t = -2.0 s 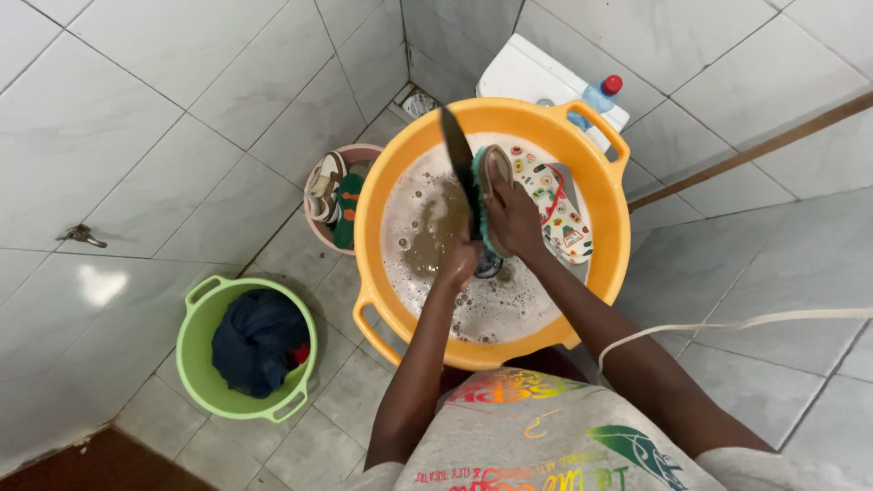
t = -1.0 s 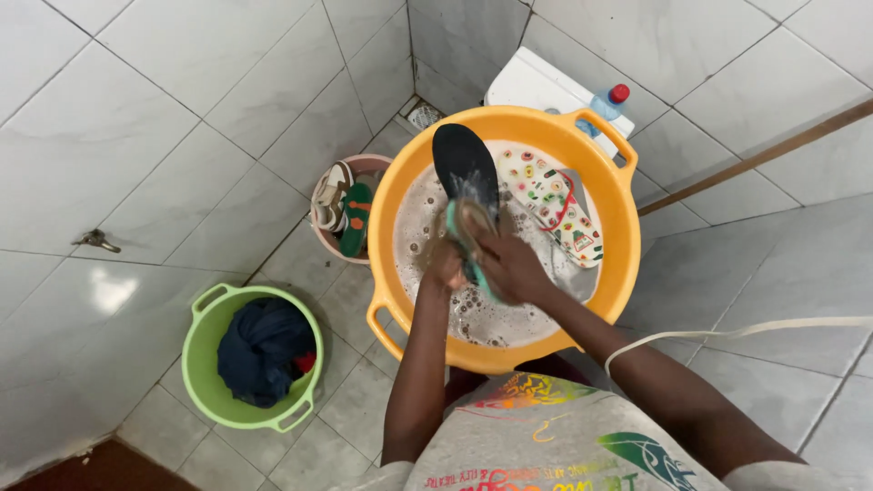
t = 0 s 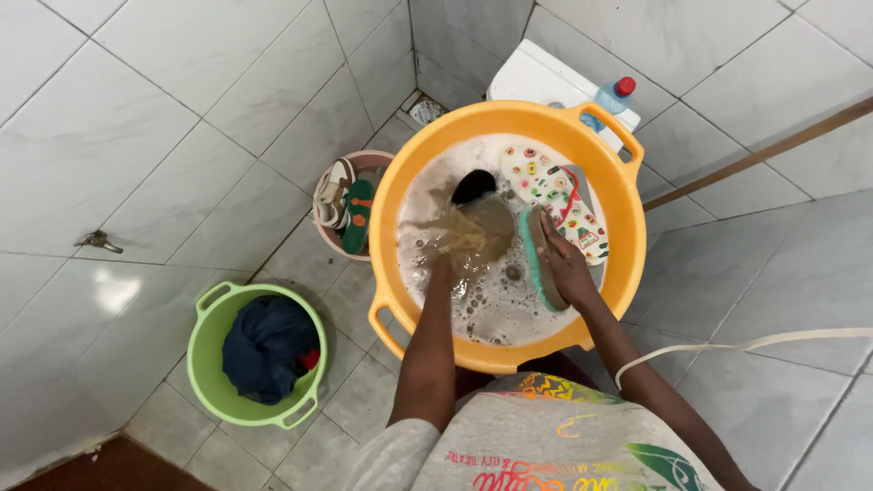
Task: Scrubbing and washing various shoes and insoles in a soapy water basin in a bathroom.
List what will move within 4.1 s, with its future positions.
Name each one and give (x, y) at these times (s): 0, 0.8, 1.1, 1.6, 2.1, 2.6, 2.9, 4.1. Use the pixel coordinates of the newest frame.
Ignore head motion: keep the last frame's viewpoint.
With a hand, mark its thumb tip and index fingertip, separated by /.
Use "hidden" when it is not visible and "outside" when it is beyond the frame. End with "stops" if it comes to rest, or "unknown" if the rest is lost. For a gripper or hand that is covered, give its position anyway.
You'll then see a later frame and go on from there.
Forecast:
black insole: (473, 205) (474, 225) (468, 240) (463, 245) (462, 235) (458, 235) (463, 230) (476, 258)
scrub brush with teal bristles: (544, 258) (507, 257) (501, 283) (512, 275) (472, 240) (464, 257) (471, 211) (479, 198)
left hand: (460, 243)/(455, 244) (470, 254)/(465, 236) (450, 219)/(461, 203) (428, 201)/(472, 184) (440, 189)/(483, 176) (421, 186)/(478, 168) (432, 180)/(469, 161) (442, 182)/(490, 168)
right hand: (539, 251)/(543, 213) (522, 250)/(497, 245) (511, 283)/(488, 269) (507, 282)/(501, 256) (467, 245)/(473, 197) (459, 254)/(459, 211) (471, 215)/(482, 164) (472, 222)/(471, 176)

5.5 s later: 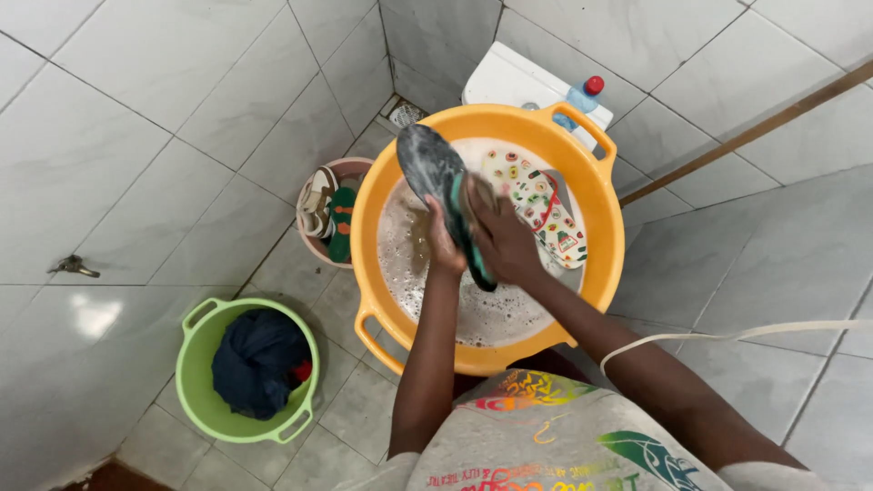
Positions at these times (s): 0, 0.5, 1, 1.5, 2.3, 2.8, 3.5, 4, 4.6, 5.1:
black insole: (447, 202) (436, 212) (454, 231) (437, 238) (438, 223) (416, 183) (382, 170) (261, 269) (354, 239) (340, 224)
scrub brush with teal bristles: (477, 225) (520, 210) (541, 258) (546, 263) (553, 278) (533, 270) (535, 278) (541, 280) (533, 283) (598, 252)
left hand: (423, 196)/(459, 180) (423, 203)/(437, 188) (443, 229)/(423, 240) (424, 230)/(422, 223) (428, 226)/(416, 222) (417, 197)/(417, 198) (381, 190)/(385, 204) (276, 275)/(282, 283) (360, 253)/(353, 253) (279, 293)/(272, 289)
right hand: (471, 234)/(471, 188) (511, 210)/(526, 164) (535, 251)/(548, 211) (547, 250)/(557, 213) (553, 264)/(564, 228) (534, 261)/(539, 218) (532, 265)/(538, 224) (536, 268)/(538, 229) (530, 273)/(529, 234) (608, 241)/(599, 214)

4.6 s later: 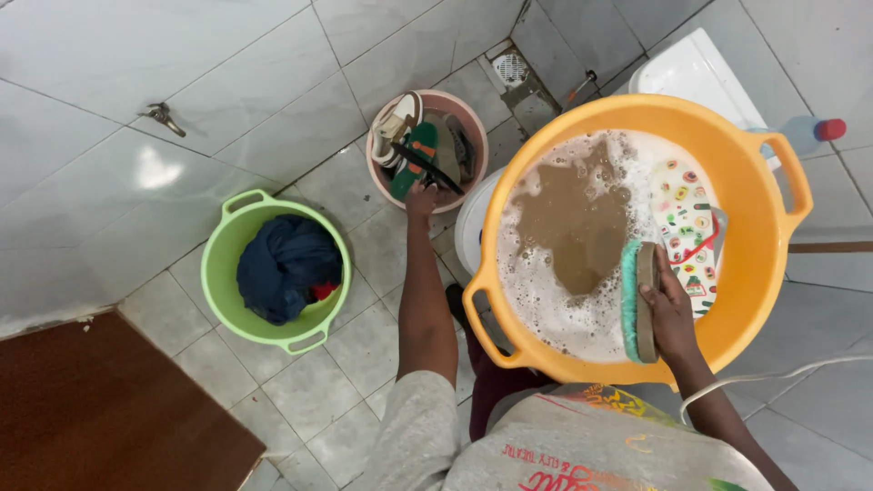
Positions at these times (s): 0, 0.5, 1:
black insole: (427, 166) (450, 147) hidden
scrub brush with teal bristles: (640, 300) (725, 299) (740, 314)
left hand: (433, 185)/(422, 181) (363, 194)/(357, 186) (562, 194)/(565, 167)
right hand: (645, 290)/(659, 249) (752, 295)/(743, 260) (773, 315)/(760, 277)

